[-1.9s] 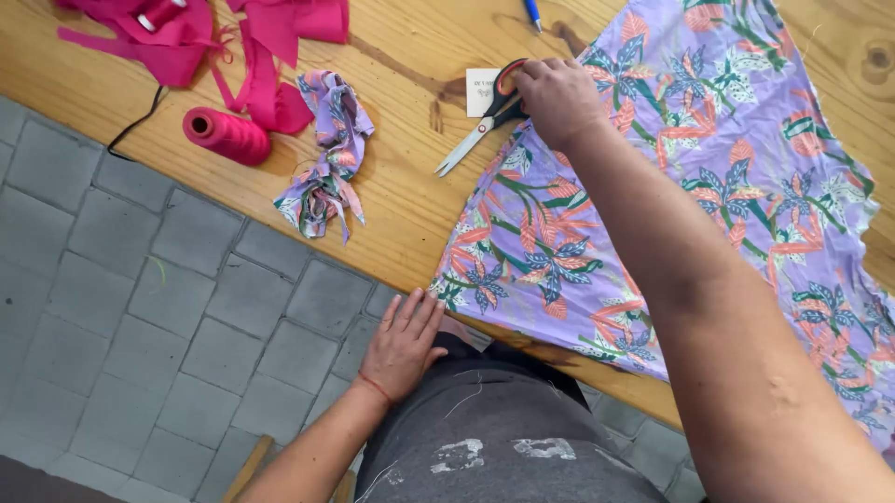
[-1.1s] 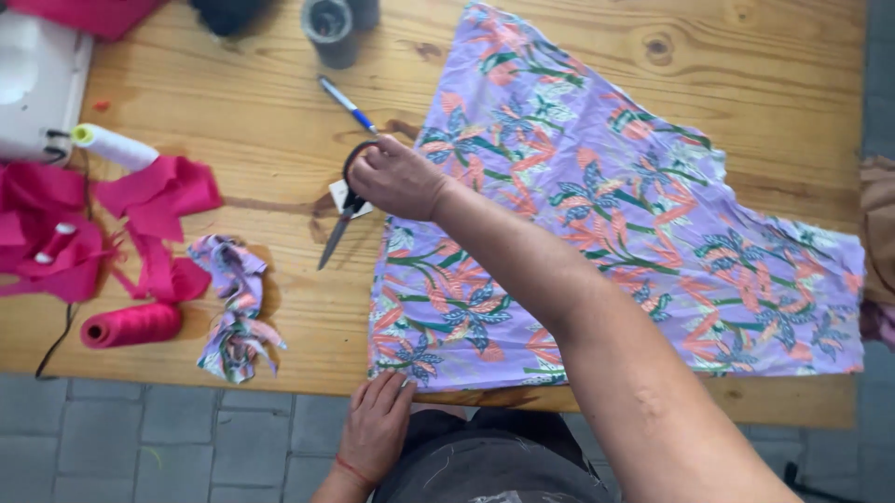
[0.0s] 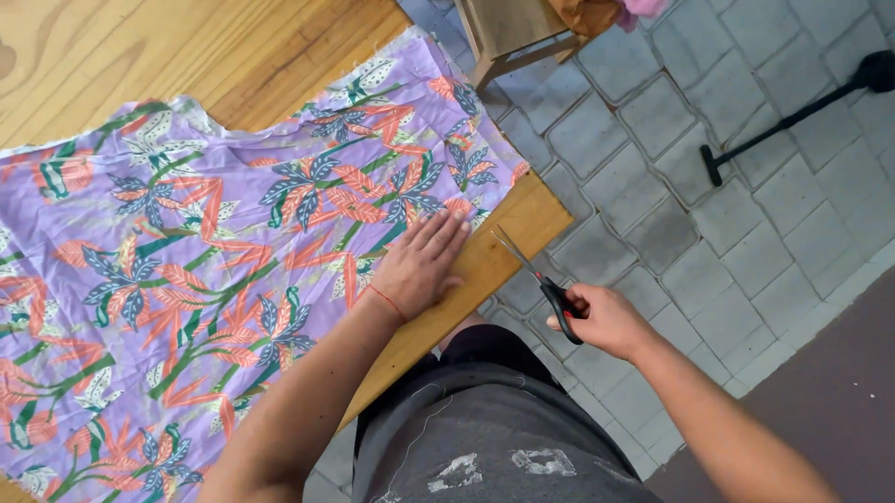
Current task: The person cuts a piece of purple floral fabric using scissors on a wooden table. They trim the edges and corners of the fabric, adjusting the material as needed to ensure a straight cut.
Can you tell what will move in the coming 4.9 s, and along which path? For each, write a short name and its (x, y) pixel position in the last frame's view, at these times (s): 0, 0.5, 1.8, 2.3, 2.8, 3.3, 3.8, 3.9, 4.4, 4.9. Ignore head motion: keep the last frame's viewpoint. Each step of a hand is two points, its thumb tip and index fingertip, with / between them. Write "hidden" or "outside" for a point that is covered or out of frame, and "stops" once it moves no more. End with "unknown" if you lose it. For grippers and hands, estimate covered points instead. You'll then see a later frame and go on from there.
scissors with black and red handles: (543, 281) (557, 291) (424, 8) outside (447, 31) stops
large purple floral fabric piece: (203, 298) (242, 236) (253, 226) (249, 222) (250, 223) (252, 227) (250, 230) (249, 231) (242, 233) (242, 236)
left hand: (468, 290)/(468, 227) (500, 222)/(496, 225) (516, 204)/(512, 207) (511, 205)/(510, 217) (503, 212)/(500, 211) (501, 210)/(496, 212) (502, 210)/(497, 210) (502, 210)/(497, 210) (457, 249)/(454, 249) (462, 262)/(460, 261)
right hand: (545, 325)/(561, 316) (545, 330)/(555, 324) (464, 35)/(469, 5) (444, 15)/outside (523, 194)/(519, 193) (518, 206)/(511, 192) (513, 206)/(512, 200) (513, 203)/(514, 203) (522, 202)/(518, 204) (526, 206)/(527, 215)

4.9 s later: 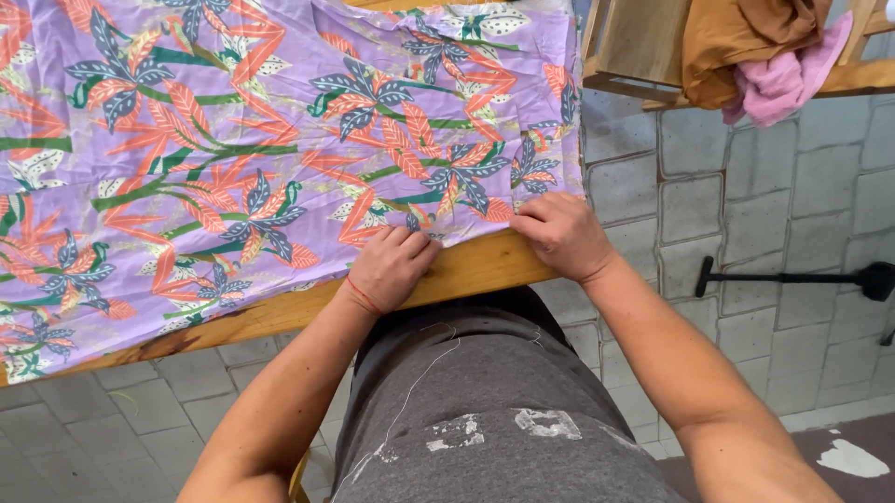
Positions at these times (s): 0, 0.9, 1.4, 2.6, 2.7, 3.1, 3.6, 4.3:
scissors with black and red handles: outside outside outside outside outside outside (570, 288) (531, 291)
large purple floral fabric piece: (193, 147) (182, 151) (185, 156) (192, 138) (196, 137) (216, 132) (233, 133) (219, 141)
left hand: (433, 251)/(432, 248) (454, 317)/(453, 227) (377, 328)/(336, 250) (511, 216)/(512, 123) (508, 205)/(510, 108) (502, 94)/(508, 76) (478, 252)/(498, 211) (464, 282)/(509, 217)
right hand: (520, 219)/(517, 227) (510, 241)/(492, 226) (497, 241)/(476, 226) outside outside outside (561, 345)/(576, 317) (515, 336)/(537, 330)

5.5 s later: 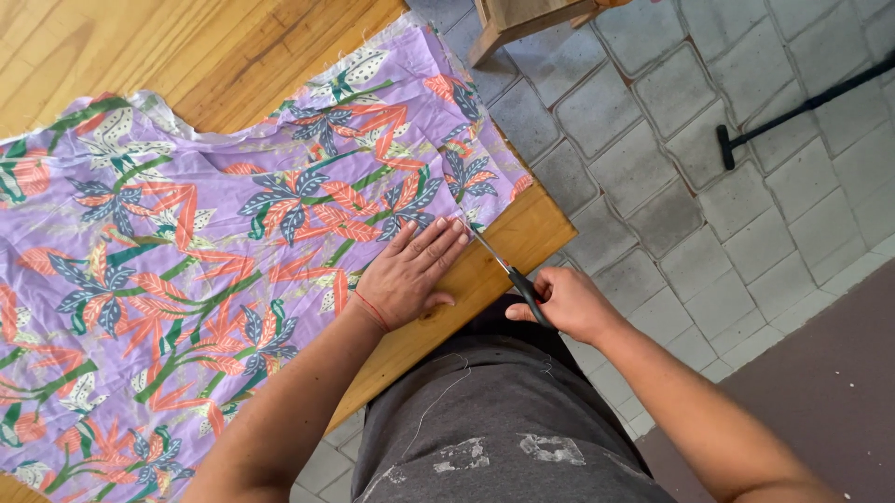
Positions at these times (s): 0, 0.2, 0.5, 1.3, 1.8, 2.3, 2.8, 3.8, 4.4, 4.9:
scissors with black and red handles: (510, 272) (507, 268) (505, 268) (497, 265) (489, 264) (482, 257) (480, 252) (471, 242) (463, 237) (457, 230)
large purple floral fabric piece: (189, 305) (190, 301) (188, 300) (192, 296) (196, 296) (197, 293) (198, 294) (197, 291) stops
left hand: (459, 310)/(467, 238) (459, 311)/(467, 241) (461, 310)/(470, 240) (455, 311)/(466, 247) (458, 307)/(464, 242) (455, 302)/(463, 245) (455, 299)/(463, 246) (451, 289)/(461, 248) (435, 255)/(429, 178) (435, 262)/(428, 175)
right hand: (510, 312)/(539, 306) (501, 311)/(532, 304) (495, 309)/(529, 303) (487, 304)/(520, 302) (477, 298)/(514, 302) (464, 294)/(504, 297) (459, 293)/(501, 296) (464, 278)/(485, 286) (438, 275)/(476, 286) (427, 267)/(463, 285)

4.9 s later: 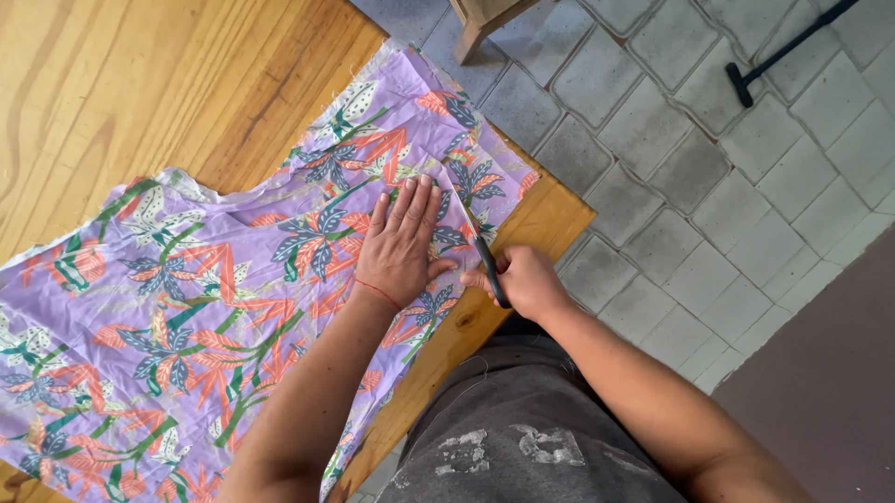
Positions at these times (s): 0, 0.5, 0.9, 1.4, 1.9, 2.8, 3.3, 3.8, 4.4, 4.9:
scissors with black and red handles: (477, 238) (469, 232) (463, 230) (460, 228) (465, 226) (483, 204) (478, 203) (472, 200) (468, 199) (463, 195)
large purple floral fabric piece: (252, 337) (249, 336) (247, 336) (247, 336) (249, 335) (237, 330) stops
left hand: (462, 272)/(438, 191) (461, 269)/(438, 191) (460, 266)/(438, 190) (454, 261)/(439, 190) (461, 262)/(439, 190) (473, 257)/(431, 171) stops
right hand: (455, 279)/(493, 289) (447, 270)/(480, 282) (438, 266)/(472, 281) (432, 256)/(459, 277) (444, 255)/(470, 267) (485, 247)/(520, 239) (472, 248)/(512, 245) (470, 244)/(503, 240) (471, 243)/(500, 240) (449, 243)/(485, 243)

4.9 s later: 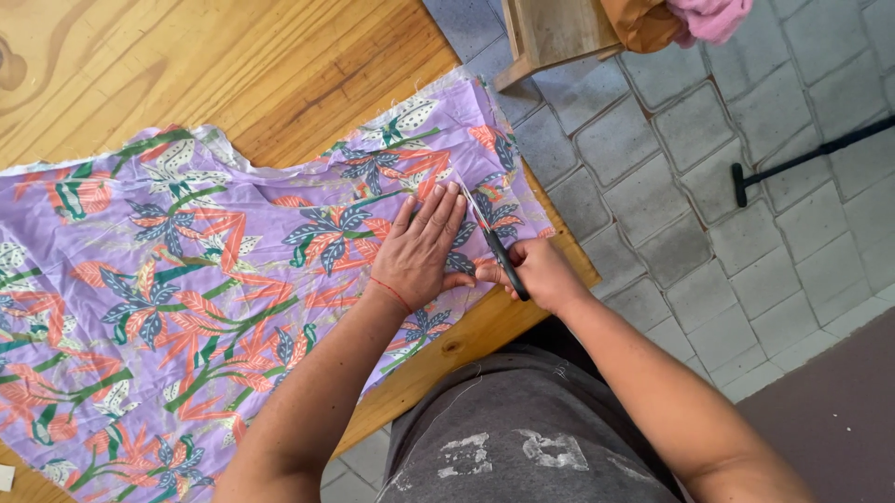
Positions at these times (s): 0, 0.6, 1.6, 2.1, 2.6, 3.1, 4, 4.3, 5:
scissors with black and red handles: (488, 231) (487, 230) (491, 222) (487, 217) (520, 178) (510, 150) (504, 151) (491, 156) (480, 161)
large purple floral fabric piece: (229, 305) (225, 305) (221, 306) (219, 307) (207, 316) (208, 322) (207, 327) stops
right hand: (463, 273)/(495, 281) (467, 271)/(503, 283) (472, 265)/(508, 272) (472, 262)/(509, 269) (545, 226)/(577, 191) (554, 179)/(570, 130) (544, 173)/(560, 131) (526, 186)/(543, 141) (515, 190)/(531, 143)

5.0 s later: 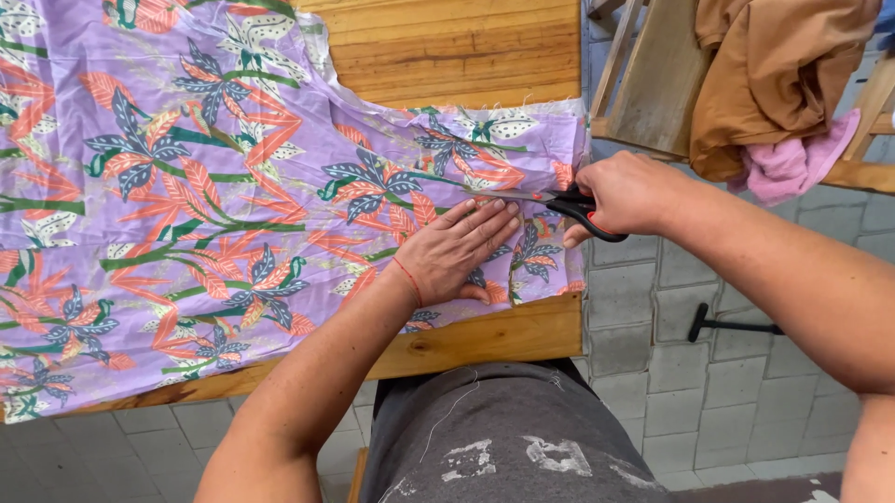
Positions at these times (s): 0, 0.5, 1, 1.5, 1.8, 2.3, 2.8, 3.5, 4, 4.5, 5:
scissors with black and red handles: (545, 198) (539, 200) (525, 197) (513, 196) (509, 194) (490, 194) (475, 192) (453, 188) (450, 190) (444, 189) (428, 184)
large purple floral fabric piece: (204, 217) (201, 208) (197, 210) (195, 211) (194, 211) (189, 212) (182, 214) stops
left hand: (492, 315)/(518, 222) (488, 315)/(514, 222) (412, 295)/(422, 200) (396, 284)/(402, 189) (396, 282)/(401, 188) (393, 283)/(398, 188) (362, 274)/(358, 170) (341, 245)/(325, 147) stops
right hand: (564, 242)/(599, 209) (557, 243)/(593, 215) (542, 239)/(579, 213) (528, 243)/(568, 214) (526, 237)/(563, 215) (506, 243)/(543, 219) (485, 245)/(527, 220) (462, 245)/(504, 213) (457, 244)/(497, 218) (455, 237)/(493, 217) (435, 235)/(477, 218)

